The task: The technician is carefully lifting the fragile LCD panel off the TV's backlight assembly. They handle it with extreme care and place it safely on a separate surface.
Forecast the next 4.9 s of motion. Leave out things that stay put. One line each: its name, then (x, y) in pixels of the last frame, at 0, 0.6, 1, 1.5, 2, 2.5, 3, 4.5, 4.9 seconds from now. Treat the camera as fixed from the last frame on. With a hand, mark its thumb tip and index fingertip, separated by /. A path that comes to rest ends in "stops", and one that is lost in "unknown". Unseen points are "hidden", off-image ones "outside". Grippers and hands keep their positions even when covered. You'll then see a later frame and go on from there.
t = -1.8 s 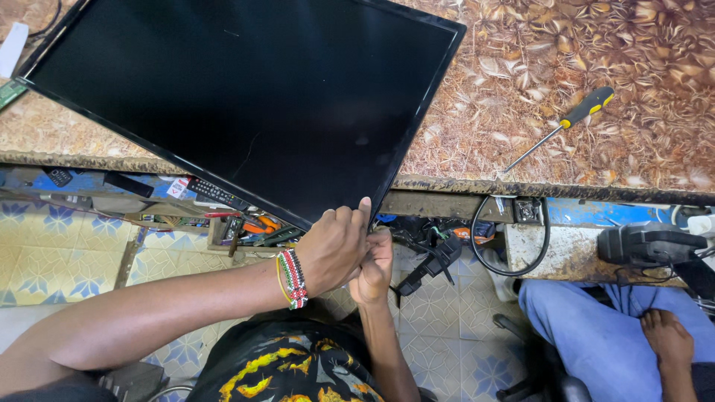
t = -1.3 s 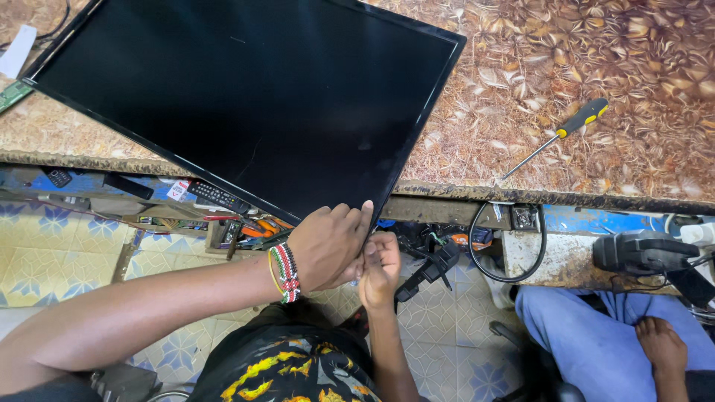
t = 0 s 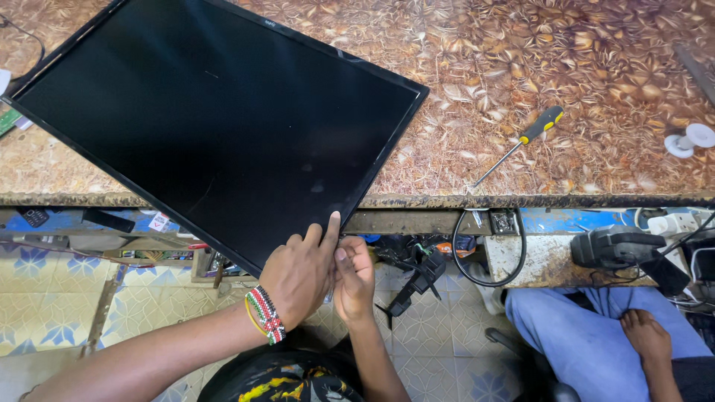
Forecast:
right hand: (341, 256)/(342, 252) (343, 248)/(344, 244) (347, 246)/(349, 241) (343, 251)/(344, 248) (346, 248)/(346, 247) (346, 246)/(347, 250) (344, 253)/(344, 250) (351, 237)/(352, 233) (347, 239)/(348, 235)

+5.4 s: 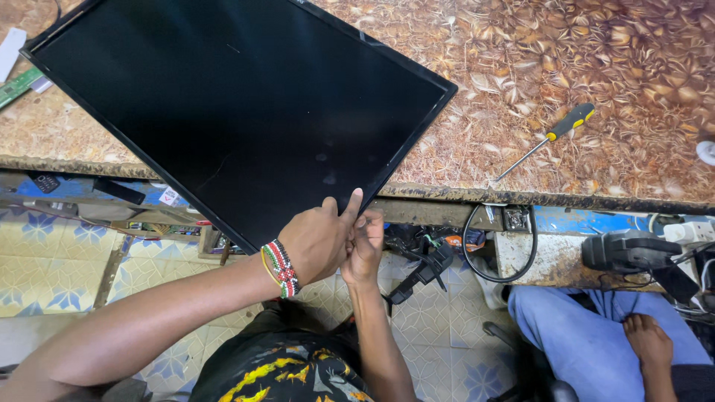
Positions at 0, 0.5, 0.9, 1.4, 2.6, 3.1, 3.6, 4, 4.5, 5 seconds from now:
black flat-screen TV: (238, 98) (237, 99) (228, 100) (228, 106) (221, 106) (217, 105) (220, 108) (220, 109) (216, 108) (214, 107)
left hand: (344, 249)/(357, 203) (344, 249)/(355, 208) (315, 262)/(332, 211) (358, 238)/(368, 185) (319, 253)/(343, 205) (362, 225)/(390, 180) (365, 225)/(393, 179) (367, 231)/(392, 180) (365, 236)/(390, 179) (363, 221)/(391, 180)
right hand: (363, 223)/(361, 222) (363, 222)/(361, 219) (373, 213)/(371, 205) (374, 209)/(371, 208) (388, 216)/(381, 210) (386, 205)/(381, 202) (385, 210)/(380, 208) (382, 208)/(379, 207) (384, 204)/(383, 203) (387, 204)/(385, 202)

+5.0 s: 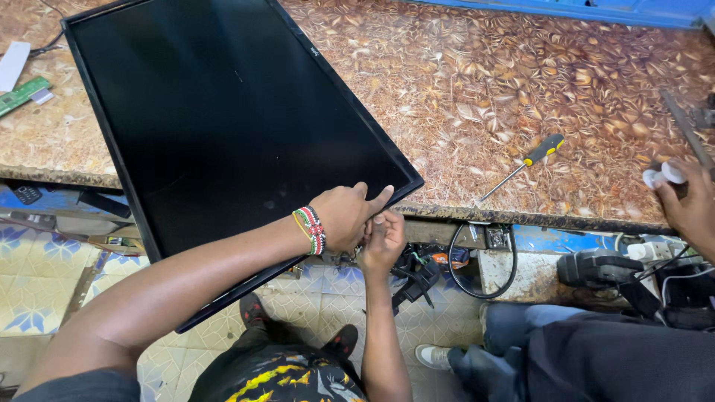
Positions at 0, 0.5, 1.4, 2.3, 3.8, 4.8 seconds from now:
left hand: (363, 234)/(389, 197) (358, 236)/(385, 199) (366, 249)/(391, 206) stops
right hand: (382, 219)/(380, 218) (377, 225)/(372, 223) (402, 224)/(397, 222) (394, 226)/(390, 227) (390, 231)/(383, 232) (388, 230)/(385, 234)

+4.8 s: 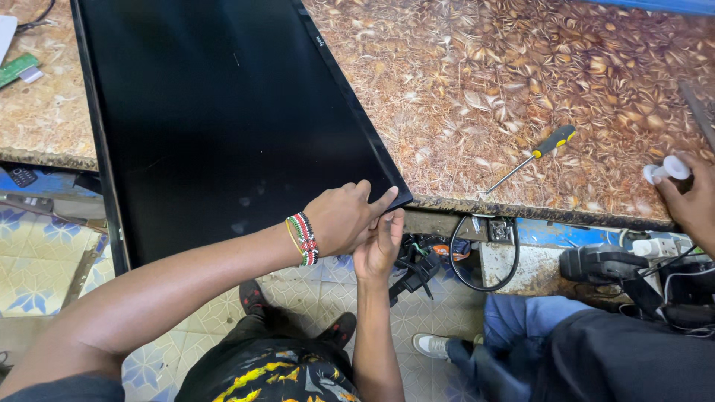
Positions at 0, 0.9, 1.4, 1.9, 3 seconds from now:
black flat-screen TV: (223, 114) (227, 116) (225, 111) (223, 109) (182, 104)
small clear-handled screwdriver: hidden hidden hidden (368, 256) (356, 329)
left hand: (370, 236)/(393, 199) (369, 236)/(394, 198) (372, 230)/(395, 197) (364, 233)/(390, 199) (166, 319)/(191, 308)
right hand: (391, 222)/(388, 226) (393, 219)/(391, 226) (395, 218)/(389, 224) (407, 224)/(399, 223) (352, 290)/(341, 287)

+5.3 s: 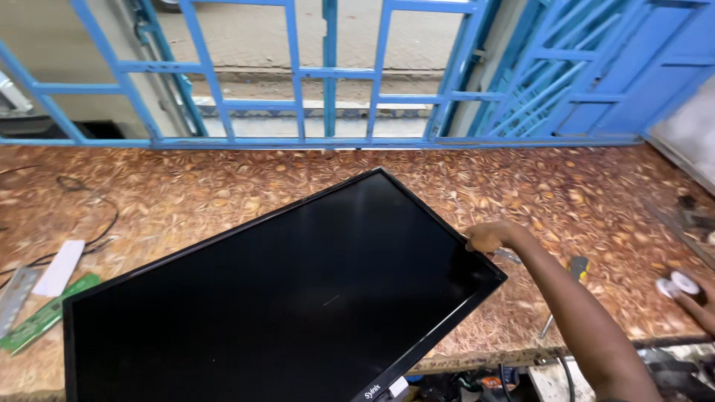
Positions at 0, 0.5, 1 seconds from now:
black flat-screen TV: (268, 307) (324, 277) (321, 281)
small clear-handled screwdriver: (507, 256) (556, 315) (506, 276)
right hand: (466, 255)/(467, 255) (514, 291)/(512, 277) (518, 284)/(502, 264)

